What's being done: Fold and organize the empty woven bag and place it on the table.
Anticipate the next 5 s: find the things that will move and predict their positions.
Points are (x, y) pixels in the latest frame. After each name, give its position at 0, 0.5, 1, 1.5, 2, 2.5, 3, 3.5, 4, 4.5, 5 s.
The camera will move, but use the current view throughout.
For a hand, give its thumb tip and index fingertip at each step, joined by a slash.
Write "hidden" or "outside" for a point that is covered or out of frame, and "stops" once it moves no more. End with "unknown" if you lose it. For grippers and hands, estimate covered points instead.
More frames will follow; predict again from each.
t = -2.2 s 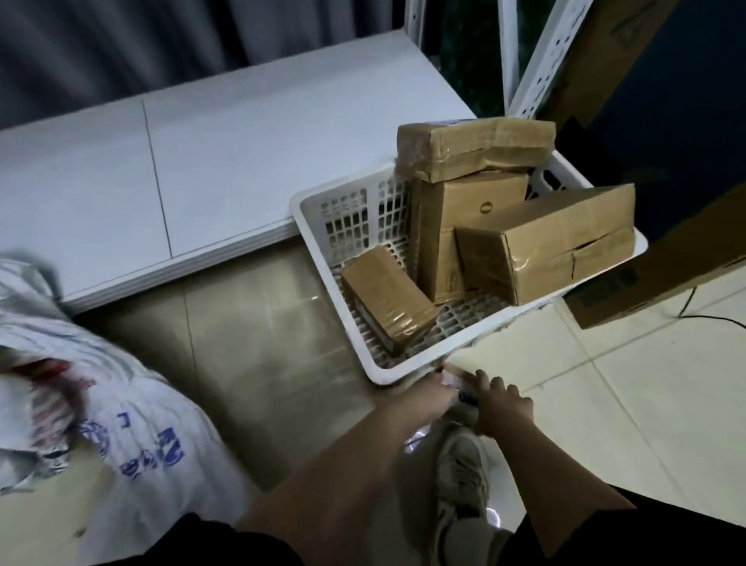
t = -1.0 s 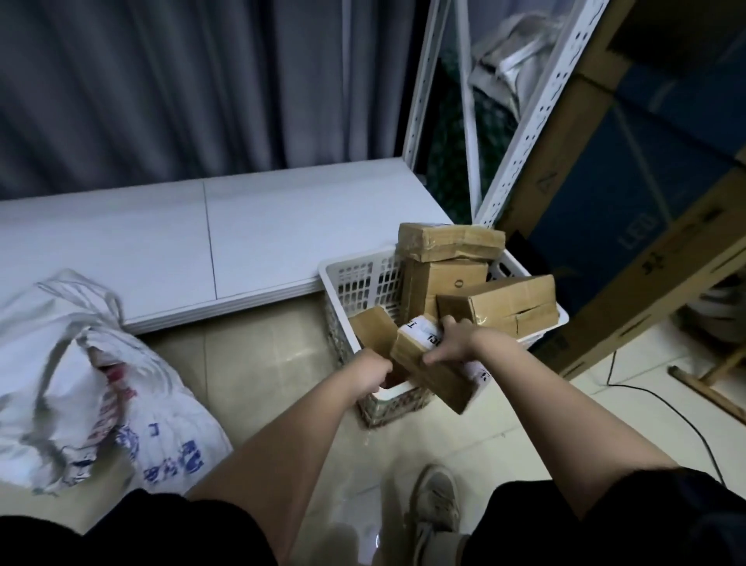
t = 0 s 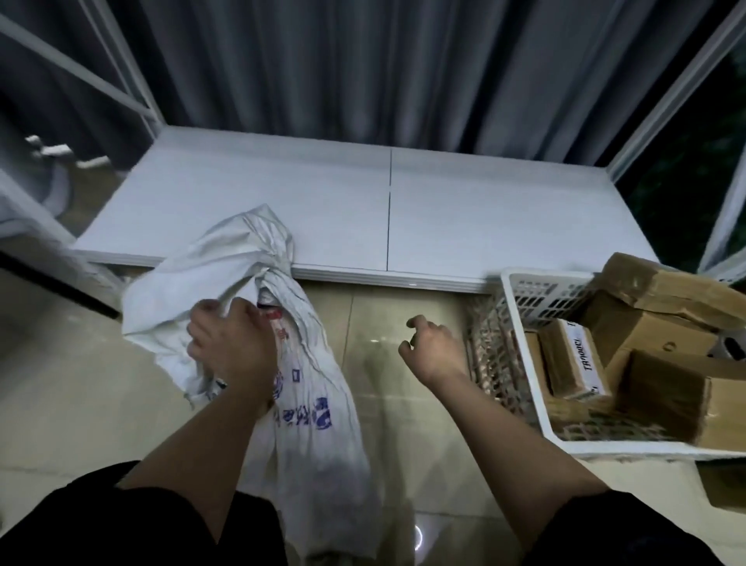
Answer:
white printed woven bag: (274, 362) (265, 367) (320, 340) (460, 314) (508, 314) (450, 305) (411, 309) (425, 304) (408, 310) (484, 296) (563, 250)
left hand: (249, 318)/(249, 317) (234, 336)/(218, 327) (318, 187)/(331, 185) (372, 137)/(369, 109) (448, 297)/(443, 327) (363, 158)/(364, 182) (359, 105)/(364, 136) (300, 177)/(275, 198) (316, 156)/(311, 176) (291, 67)/(299, 94) (419, 180)/(422, 158)
right hand: (405, 338)/(410, 320) (399, 343)/(400, 325) (334, 314)/(346, 294) (567, 239)/(537, 242) (656, 243)/(604, 250) (590, 197)/(577, 162) (521, 275)/(528, 258) outside (552, 276)/(560, 206) outside outside

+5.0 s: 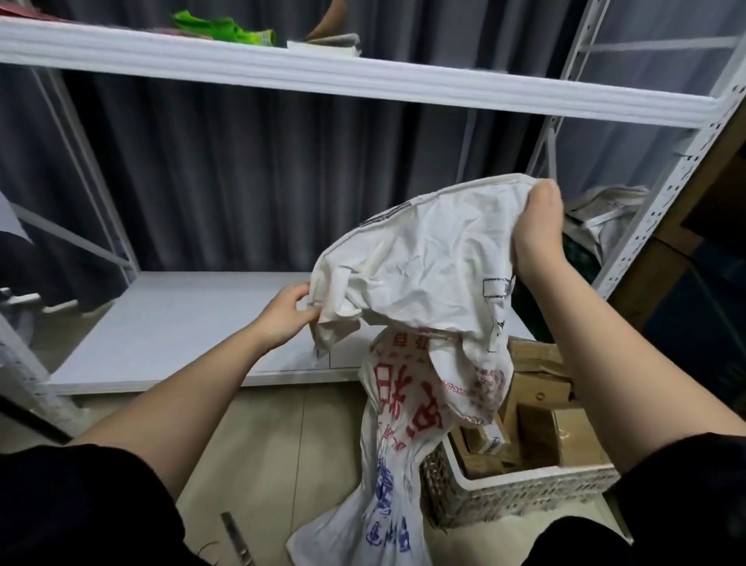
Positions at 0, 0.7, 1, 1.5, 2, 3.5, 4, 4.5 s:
white printed woven bag: (414, 333) (345, 325) (352, 336) (352, 335) (364, 331) (418, 311) (409, 335) (400, 360)
left hand: (325, 304)/(327, 292) (211, 198)/(206, 199) (374, 228)/(364, 212) (341, 202)/(330, 215) (322, 220)/(323, 216) (327, 376)/(331, 383) unknown
right hand: (537, 191)/(527, 198) (500, 202)/(500, 204) (389, 182)/(394, 182) (381, 259)/(402, 217) (447, 174)/(437, 186) (492, 256)/(476, 257) unknown

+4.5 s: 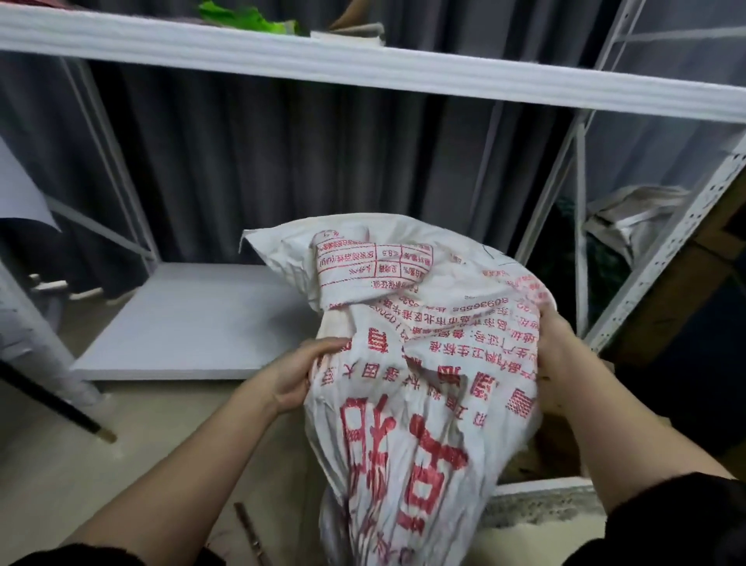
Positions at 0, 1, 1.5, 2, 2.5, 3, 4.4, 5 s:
white printed woven bag: (420, 362) (404, 361) (400, 379) (412, 390) (413, 350) (404, 345) (406, 356) (409, 367)
right hand: (534, 299)/(517, 315) (466, 347)/(445, 352) (472, 338)/(448, 346) (552, 315)/(558, 328) (520, 310)/(509, 301) (560, 286)/(557, 285) (569, 286)/(575, 299) (482, 314)/(487, 315)

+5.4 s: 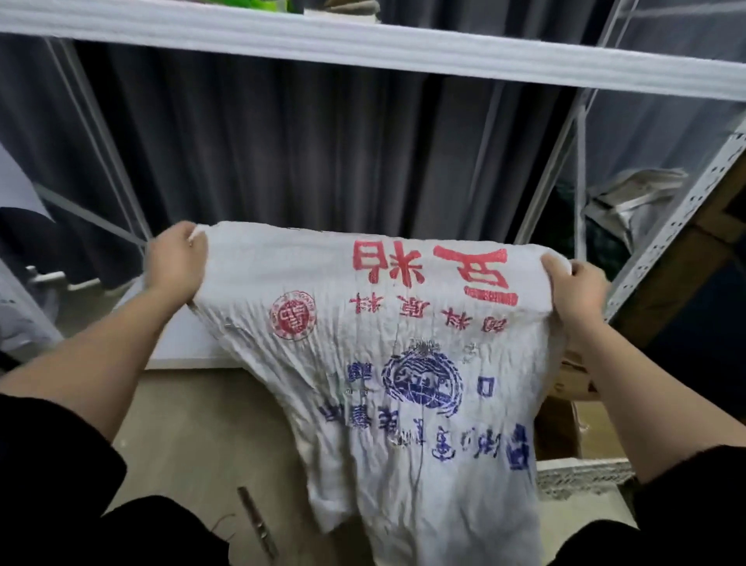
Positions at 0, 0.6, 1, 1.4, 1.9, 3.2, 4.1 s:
white printed woven bag: (396, 362) (397, 357) (385, 377) (359, 390) (338, 369) (362, 350) (350, 343)
left hand: (194, 232)/(203, 241) (306, 289)/(264, 230) (213, 269)/(219, 273) (213, 280)/(217, 274) (191, 277)/(199, 268) (277, 223)/(288, 190) (316, 252)/(265, 217)
right hand: (553, 253)/(556, 285) (455, 293)/(468, 258) (514, 274)/(513, 290) (489, 293)/(488, 306) (478, 296)/(468, 269) (442, 234)/(453, 189) (419, 274)/(407, 279)

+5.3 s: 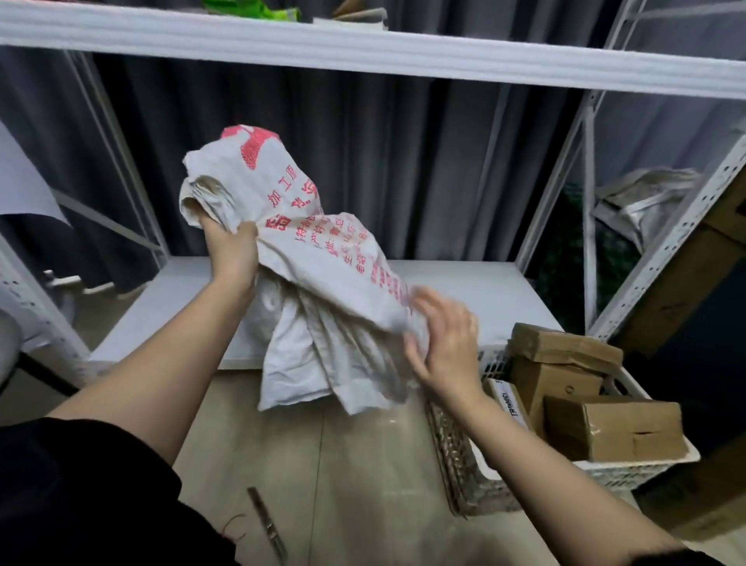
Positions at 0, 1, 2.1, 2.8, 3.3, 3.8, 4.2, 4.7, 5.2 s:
white printed woven bag: (321, 280) (336, 337) (405, 375) (375, 348) (366, 401) (352, 384) (342, 375) (386, 379) (429, 322)
left hand: (251, 230)/(216, 201) (275, 237)/(282, 241) (363, 309)/(367, 296) (315, 299)/(318, 285) (369, 280)/(382, 263) (266, 262)/(260, 263) (239, 255)/(223, 258) (284, 279)/(292, 287) (430, 350)/(430, 282)
right hand: (402, 325)/(407, 292) (440, 355)/(422, 300) (464, 319)/(455, 326) (477, 281)/(510, 250) (415, 289)/(396, 290) (407, 371)/(410, 399) (378, 369)/(383, 352) (453, 324)/(443, 322) (501, 280)/(495, 275)

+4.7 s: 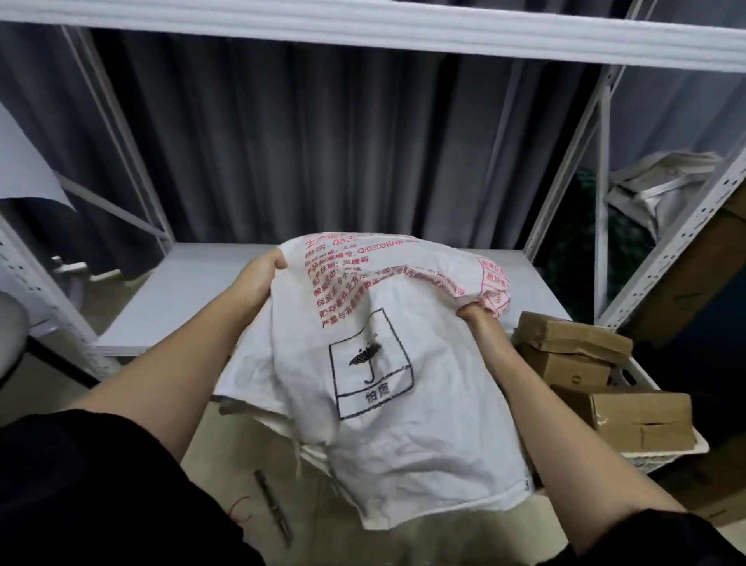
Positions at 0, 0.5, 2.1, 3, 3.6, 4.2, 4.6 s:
white printed woven bag: (390, 368) (435, 310) (421, 339) (427, 274) (444, 279) (441, 287) (453, 288)
left hand: (287, 264)/(294, 273) (436, 338)/(436, 269) (378, 333)/(386, 336) (383, 263)/(369, 268) (416, 274)/(408, 279) (432, 303)/(423, 286) (444, 297)/(439, 292)
right hand: (459, 312)/(449, 310) (510, 267)/(504, 262) (482, 295)/(465, 291) (469, 289)/(480, 257) (467, 271)/(474, 256) (450, 303)/(458, 285) (475, 302)/(480, 290)

